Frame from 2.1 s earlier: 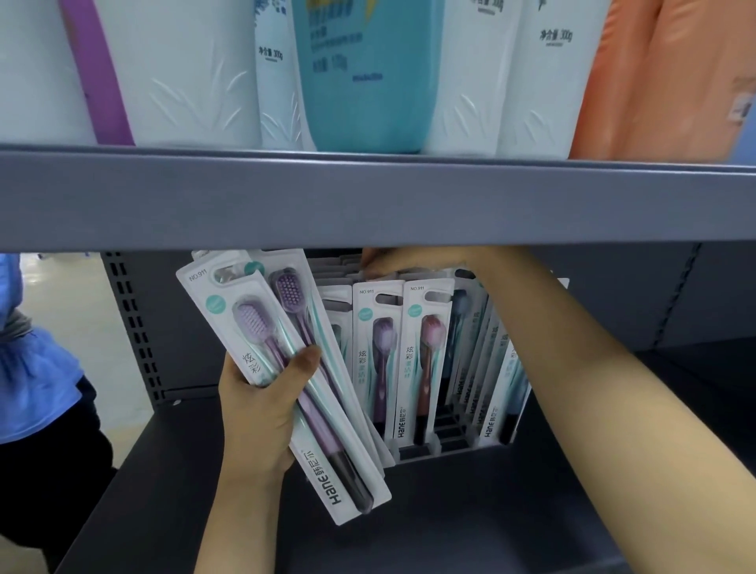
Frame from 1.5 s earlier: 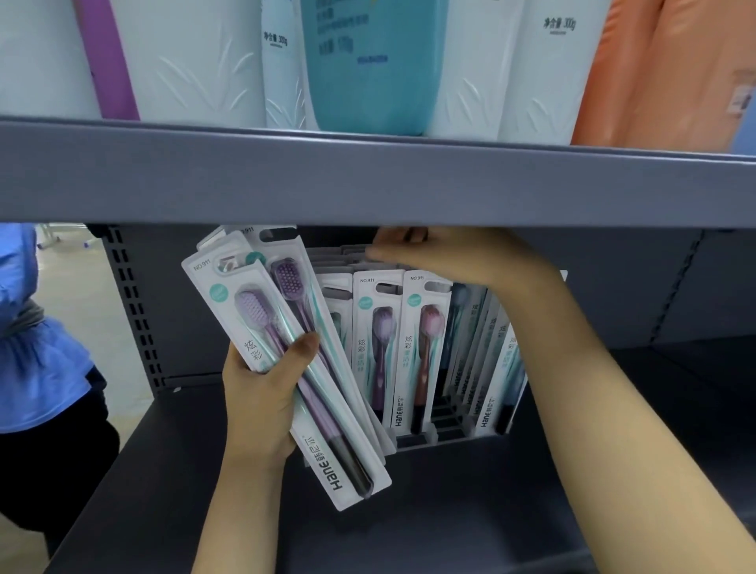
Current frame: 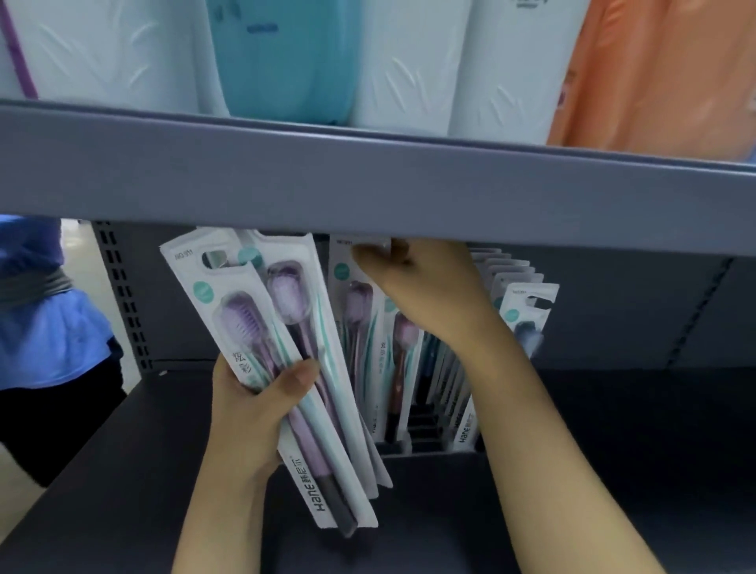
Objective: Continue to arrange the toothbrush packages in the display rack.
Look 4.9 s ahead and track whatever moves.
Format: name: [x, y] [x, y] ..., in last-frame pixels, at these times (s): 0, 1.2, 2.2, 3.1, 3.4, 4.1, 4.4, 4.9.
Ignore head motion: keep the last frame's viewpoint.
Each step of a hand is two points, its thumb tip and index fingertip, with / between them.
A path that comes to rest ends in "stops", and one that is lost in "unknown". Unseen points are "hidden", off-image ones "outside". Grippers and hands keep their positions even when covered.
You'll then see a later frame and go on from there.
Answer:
bunch of purple toothbrush packages: [287, 373] [441, 390] [305, 383] [238, 369] [238, 369] [283, 398] [278, 398] [243, 386]
purple toothbrush package: [357, 331] [482, 353] [366, 370] [309, 357] [309, 360] hidden hidden hidden
purple toothbrush package: hidden hidden hidden [343, 314] [336, 295] [355, 321] [341, 324] hidden
left hand: [333, 383]/[308, 320] [480, 396]/[465, 345] [319, 397]/[328, 343] [270, 380]/[266, 319] [249, 371]/[262, 320] [285, 408]/[302, 363] [289, 411]/[298, 362] [262, 394]/[268, 359]
right hand: [368, 255]/[399, 270] [471, 250]/[456, 241] [439, 248]/[429, 237] [349, 238]/[371, 255] [353, 226]/[374, 247] [327, 227]/[330, 227] [308, 221]/[323, 243] [354, 252]/[352, 250]

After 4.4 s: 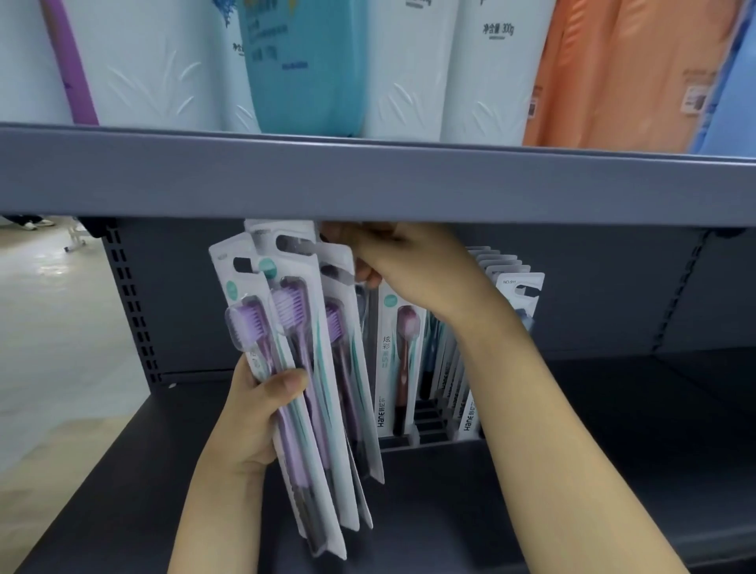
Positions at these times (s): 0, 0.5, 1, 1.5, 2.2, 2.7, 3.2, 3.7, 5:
bunch of purple toothbrush packages: [302, 381] [268, 375] [259, 377] [250, 376] [252, 374] [252, 377] [261, 384] [280, 388] [290, 394]
blue toothbrush package: hidden [350, 331] [349, 334] [348, 335] [335, 315] [331, 320] [411, 375] [444, 376] [452, 325]
left hand: [313, 392]/[318, 349] [286, 380]/[288, 351] [265, 390]/[279, 348] [265, 389]/[271, 340] [257, 381]/[272, 348] [257, 387]/[274, 336] [273, 388]/[276, 346] [309, 401]/[303, 348] [307, 406]/[315, 355]
right hand: [320, 224]/[336, 242] [357, 254]/[354, 253] [344, 249]/[353, 247] [344, 249]/[351, 251] [321, 224]/[338, 239] [346, 218]/[357, 241] [421, 280]/[406, 275] [415, 304]/[446, 292] [415, 244]/[441, 253]

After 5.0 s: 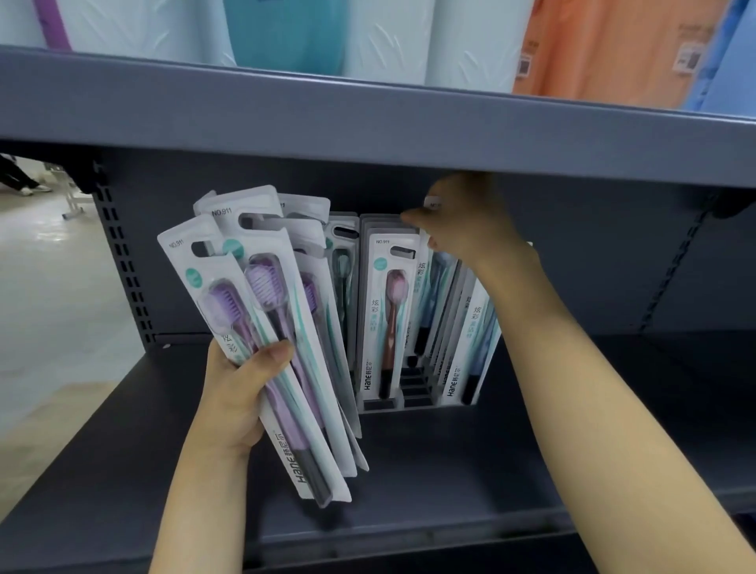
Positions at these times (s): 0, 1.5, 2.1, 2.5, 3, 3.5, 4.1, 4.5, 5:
bunch of purple toothbrush packages: [272, 343] [285, 331] [278, 335] [283, 334] [284, 337] [281, 339] [282, 341] [280, 342] [287, 336]
blue toothbrush package: [432, 284] [439, 294] [435, 299] [439, 292] [440, 296] [438, 295] [434, 300] stops
left hand: [288, 355]/[297, 307] [302, 341]/[310, 293] [294, 345]/[302, 297] [297, 345]/[306, 298] [299, 349]/[307, 300] [296, 353]/[305, 304] [294, 352]/[306, 301] [293, 352]/[304, 304] [301, 349]/[310, 299]
right hand: [404, 208]/[430, 218] [432, 222]/[450, 234] [437, 226]/[447, 236] [451, 219]/[457, 227] [453, 219]/[466, 227] [452, 219]/[464, 227] [437, 223]/[450, 236] [435, 235]/[432, 245] [437, 223]/[430, 227]

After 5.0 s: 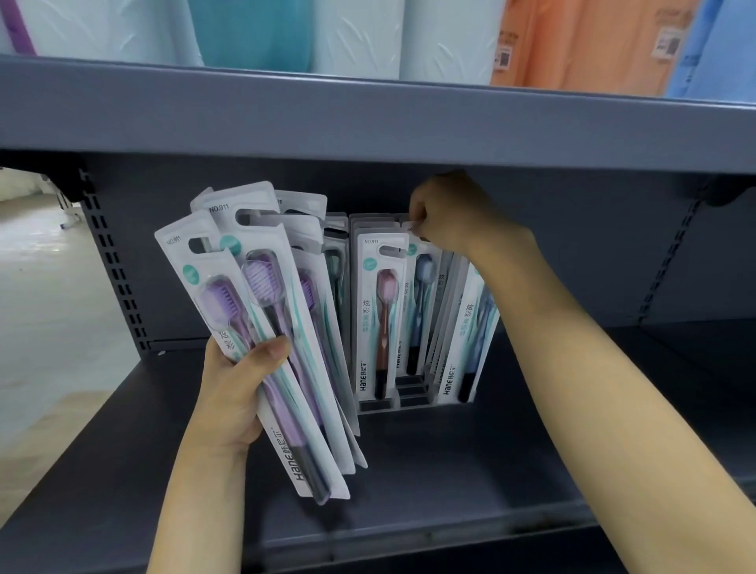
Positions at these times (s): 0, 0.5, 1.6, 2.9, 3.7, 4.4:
bunch of purple toothbrush packages: [272, 340] [298, 330] [230, 350] [212, 343] stops
left hand: [287, 352]/[294, 301] [319, 340]/[323, 293] [250, 350]/[250, 306] [234, 345]/[233, 298] [226, 343]/[229, 293] [243, 346]/[238, 292]
right hand: [427, 220]/[420, 225] [424, 212]/[419, 221] [318, 217]/[330, 208] [321, 210]/[337, 212] [342, 209]/[330, 203] [340, 195]/[333, 198]

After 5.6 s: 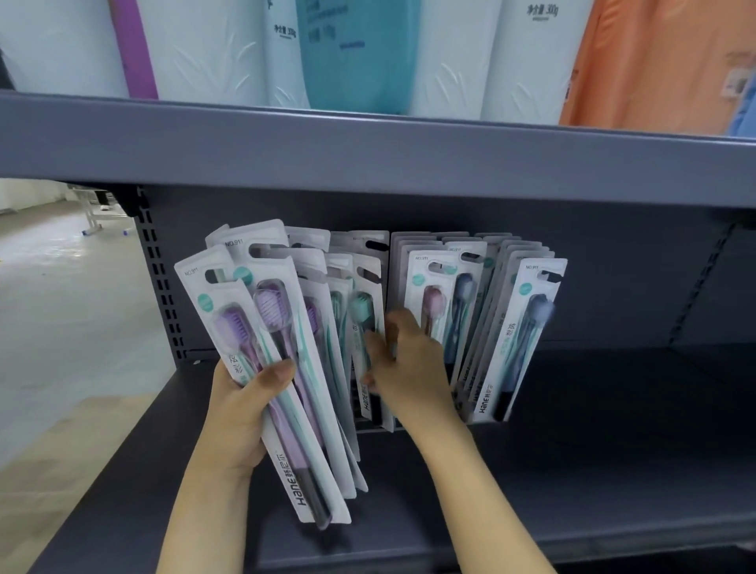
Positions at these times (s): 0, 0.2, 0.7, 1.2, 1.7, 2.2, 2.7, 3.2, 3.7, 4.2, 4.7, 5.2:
bunch of purple toothbrush packages: [279, 370] [281, 372] [247, 369] [201, 372] [206, 370] [215, 372] [218, 381] [202, 386] [206, 380] [213, 378] [210, 382] [202, 385]
green toothbrush package: [367, 340] [373, 336] [371, 334] [342, 346] [344, 337] [343, 340] [351, 341] [330, 336] [334, 326] [332, 332] [346, 339] [332, 328]
left hand: [299, 374]/[299, 327] [305, 372]/[303, 333] [278, 377]/[270, 328] [219, 374]/[225, 333] [225, 373]/[230, 328] [232, 376]/[240, 330] [245, 390]/[245, 339] [230, 385]/[231, 350] [225, 378]/[233, 342] [240, 377]/[238, 337] [238, 392]/[237, 340] [224, 392]/[229, 346]
right hand: [368, 329]/[371, 328] [376, 347]/[382, 365] [353, 341]/[382, 367] [327, 353]/[355, 377] [328, 345]/[353, 368] [329, 347]/[356, 372] [333, 350]/[363, 370] [318, 343]/[351, 361] [320, 334]/[356, 353] [319, 342]/[355, 360] [331, 350]/[365, 368] [317, 338]/[353, 355]

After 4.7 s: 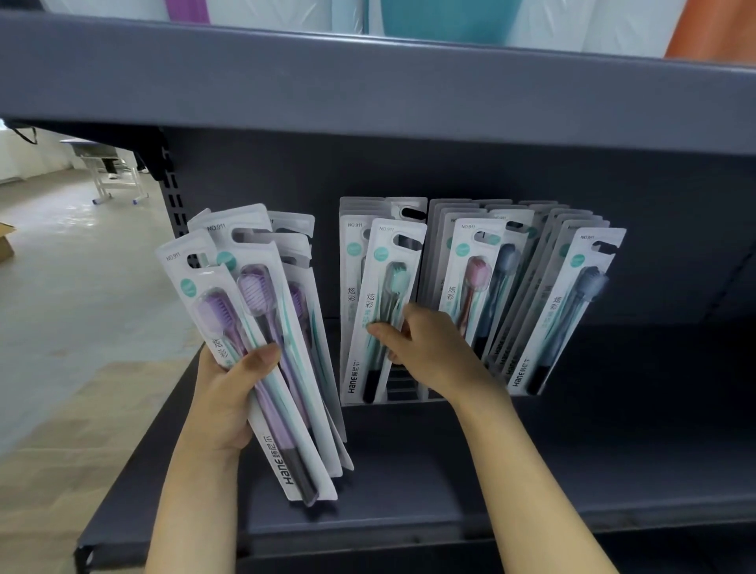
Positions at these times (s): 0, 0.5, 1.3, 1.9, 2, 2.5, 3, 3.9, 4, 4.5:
bunch of purple toothbrush packages: [260, 352] [251, 354] [247, 357] [262, 353] [257, 351] [271, 360] [313, 358] [288, 336] [289, 336] [292, 343]
purple toothbrush package: hidden hidden hidden hidden hidden [337, 356] [374, 354] [457, 262] [446, 259] [421, 251]
green toothbrush package: [385, 310] [373, 299] [357, 305] [369, 312] stops
left hand: [291, 362]/[283, 309] [273, 362]/[275, 315] [264, 364]/[270, 319] [279, 355]/[286, 310] [275, 356]/[282, 308] [290, 368]/[302, 326] [339, 366]/[345, 314] [295, 338]/[297, 298] [296, 339]/[296, 298] [304, 349]/[303, 311]
right hand: [369, 321]/[404, 339] [356, 308]/[393, 326] [344, 316]/[385, 329] [353, 324]/[391, 336] [354, 323]/[391, 336] [356, 322]/[391, 337] [360, 278]/[362, 300] [494, 211]/[479, 194] [476, 207]/[458, 198] [403, 187]/[411, 185]

